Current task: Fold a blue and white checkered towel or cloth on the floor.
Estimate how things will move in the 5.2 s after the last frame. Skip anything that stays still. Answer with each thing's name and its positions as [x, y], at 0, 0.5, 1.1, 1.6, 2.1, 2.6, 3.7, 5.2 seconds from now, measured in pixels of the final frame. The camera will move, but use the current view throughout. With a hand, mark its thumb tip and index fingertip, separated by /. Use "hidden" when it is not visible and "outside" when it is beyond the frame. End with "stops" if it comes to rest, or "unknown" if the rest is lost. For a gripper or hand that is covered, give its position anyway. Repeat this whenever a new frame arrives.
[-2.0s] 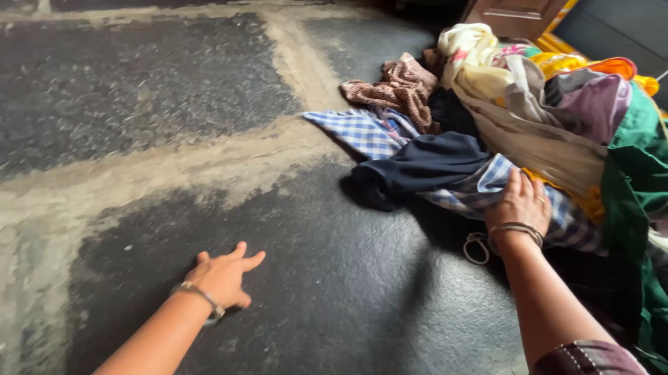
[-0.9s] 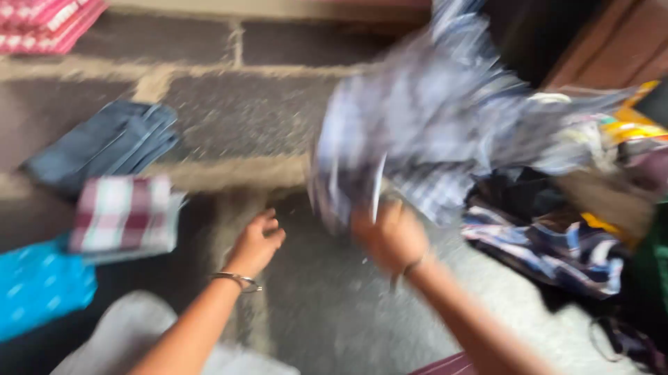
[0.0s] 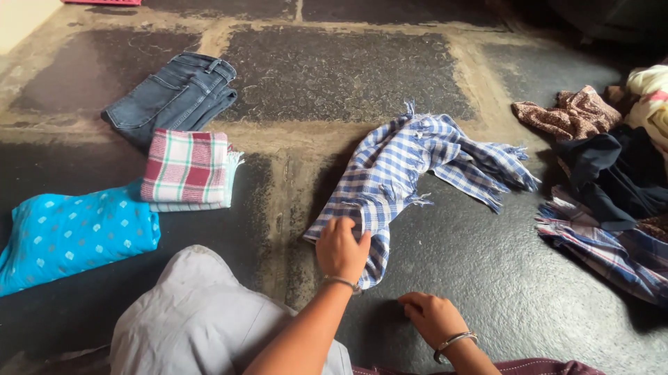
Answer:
blue and white checkered towel: [395, 172] [392, 177] [416, 201] [419, 188] [455, 220] [433, 211] [459, 180] [506, 96]
left hand: [368, 236]/[353, 229] [368, 240]/[360, 231] [415, 275]/[420, 273] [333, 222]/[347, 203] [387, 265]/[403, 266] [401, 273]/[395, 267] [418, 171]/[432, 157] [244, 74]/[236, 70]
right hand: [408, 307]/[402, 301] [405, 307]/[399, 301] [417, 281]/[422, 258] [491, 248]/[490, 241] [604, 277]/[613, 264] [402, 294]/[418, 267] [455, 197]/[445, 186] outside

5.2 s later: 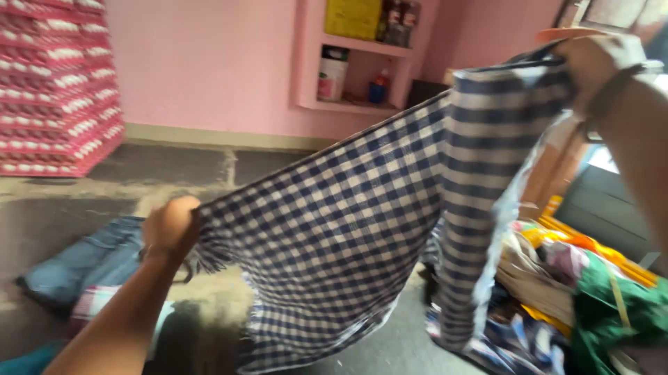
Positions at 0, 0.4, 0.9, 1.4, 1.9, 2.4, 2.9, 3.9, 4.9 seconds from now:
blue and white checkered towel: [376, 214] [381, 242] [342, 251] [301, 305] [300, 294] [302, 301] [300, 302] [301, 304] [354, 328]
left hand: [198, 207]/[189, 204] [203, 247]/[201, 245] [221, 294]/[220, 299] [277, 331]/[273, 346] [303, 348]/[294, 319] [318, 370]/[317, 363] [320, 366]/[310, 366] [319, 370]/[311, 371] [269, 372]/[267, 374]
right hand: [555, 53]/[543, 34] [535, 94]/[518, 86] [416, 90]/[416, 90] [359, 284]/[359, 272] [349, 358]/[357, 342] [339, 355]/[346, 347] outside/[334, 352] [333, 367]/[328, 364] [474, 337]/[477, 330]

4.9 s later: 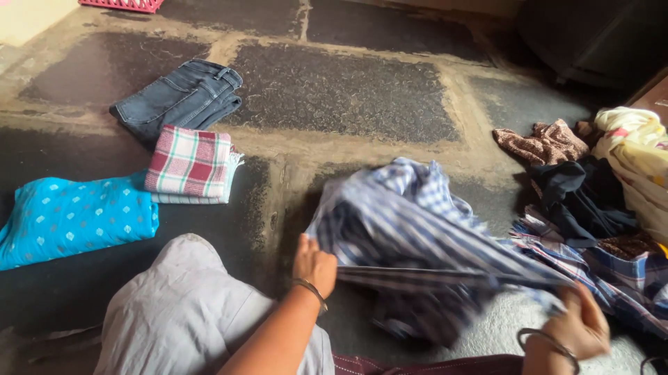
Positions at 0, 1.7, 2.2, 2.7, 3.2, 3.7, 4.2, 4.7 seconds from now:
blue and white checkered towel: [417, 245] [417, 128] [471, 56] [404, 205] [399, 220] stops
left hand: [326, 264]/[324, 266] outside outside [283, 209]/[293, 208] [322, 218]/[313, 200] [329, 218]/[319, 194] [327, 219]/[321, 192] [334, 218]/[326, 193]
right hand: [569, 291]/[576, 285] outside outside [567, 268]/[569, 262] [462, 258]/[463, 249] [375, 244]/[399, 227] [341, 240]/[354, 222] [455, 242]/[476, 226]

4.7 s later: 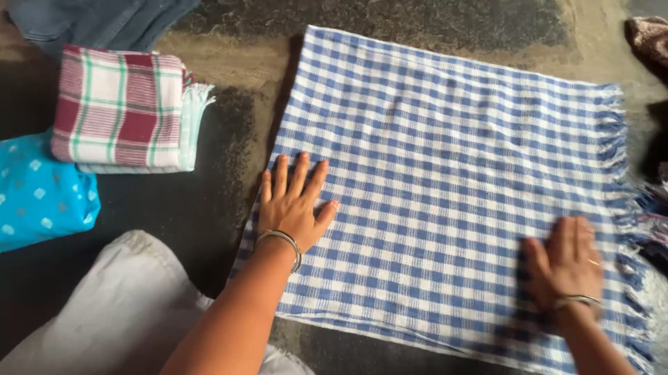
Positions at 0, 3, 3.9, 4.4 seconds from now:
blue and white checkered towel: [444, 198] hidden [420, 160] [420, 160]
left hand: [335, 200]/[324, 159] [336, 34]/[336, 27] [340, 74]/[336, 30] [335, 72]/[334, 31]

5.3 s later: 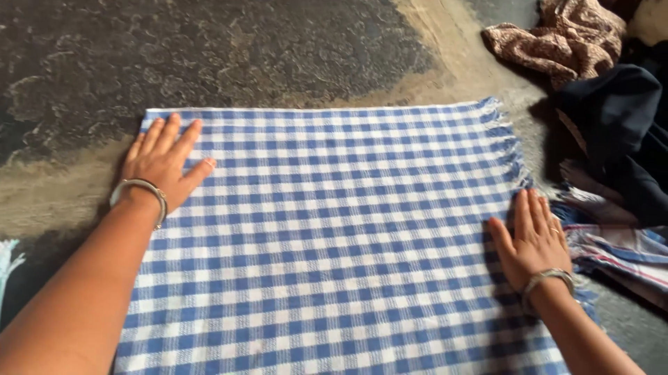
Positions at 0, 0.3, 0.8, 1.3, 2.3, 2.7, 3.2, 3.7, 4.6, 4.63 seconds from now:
blue and white checkered towel: [339, 245] [339, 245] [339, 245] [339, 245] [339, 245] [339, 245] [339, 245] [339, 245] [383, 268] [383, 267]
left hand: [212, 161]/[197, 120] [298, 170]/[273, 134] [237, 228]/[215, 190] [218, 237]/[202, 196] [337, 272]/[339, 236] [281, 359]/[275, 308] [227, 326]/[209, 275] [208, 310]/[187, 259] outside outside
right hand: [493, 220]/[528, 190] [493, 219]/[527, 189] [498, 214]/[533, 184] [349, 245]/[394, 212] [481, 270]/[522, 233] [310, 365]/[325, 307] [530, 308]/[556, 265] [532, 309]/[559, 266] outside outside

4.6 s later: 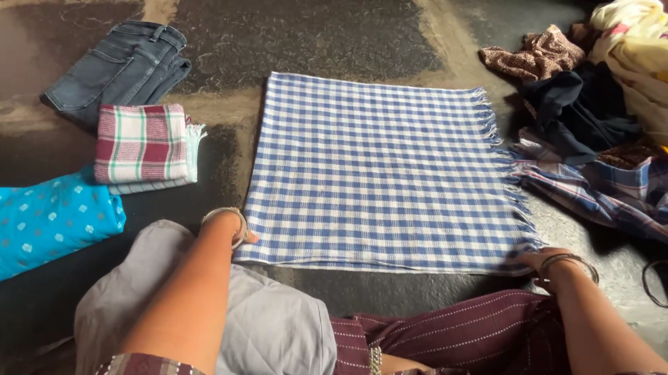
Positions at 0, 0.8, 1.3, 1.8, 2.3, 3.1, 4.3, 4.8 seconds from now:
blue and white checkered towel: [381, 172] [386, 174] [352, 161] [350, 163] [348, 165] [345, 158] [400, 76] [419, 101]
left hand: [256, 241]/[239, 242] [273, 219]/[259, 215] [335, 202]/[325, 190] [343, 207]/[345, 197] [345, 201]/[346, 195] [356, 202]/[354, 197] outside outside
right hand: [514, 256]/[527, 267] [496, 243]/[515, 240] [341, 202]/[348, 202] [351, 208]/[357, 195] [361, 205]/[352, 194] [360, 204]/[354, 192] outside outside

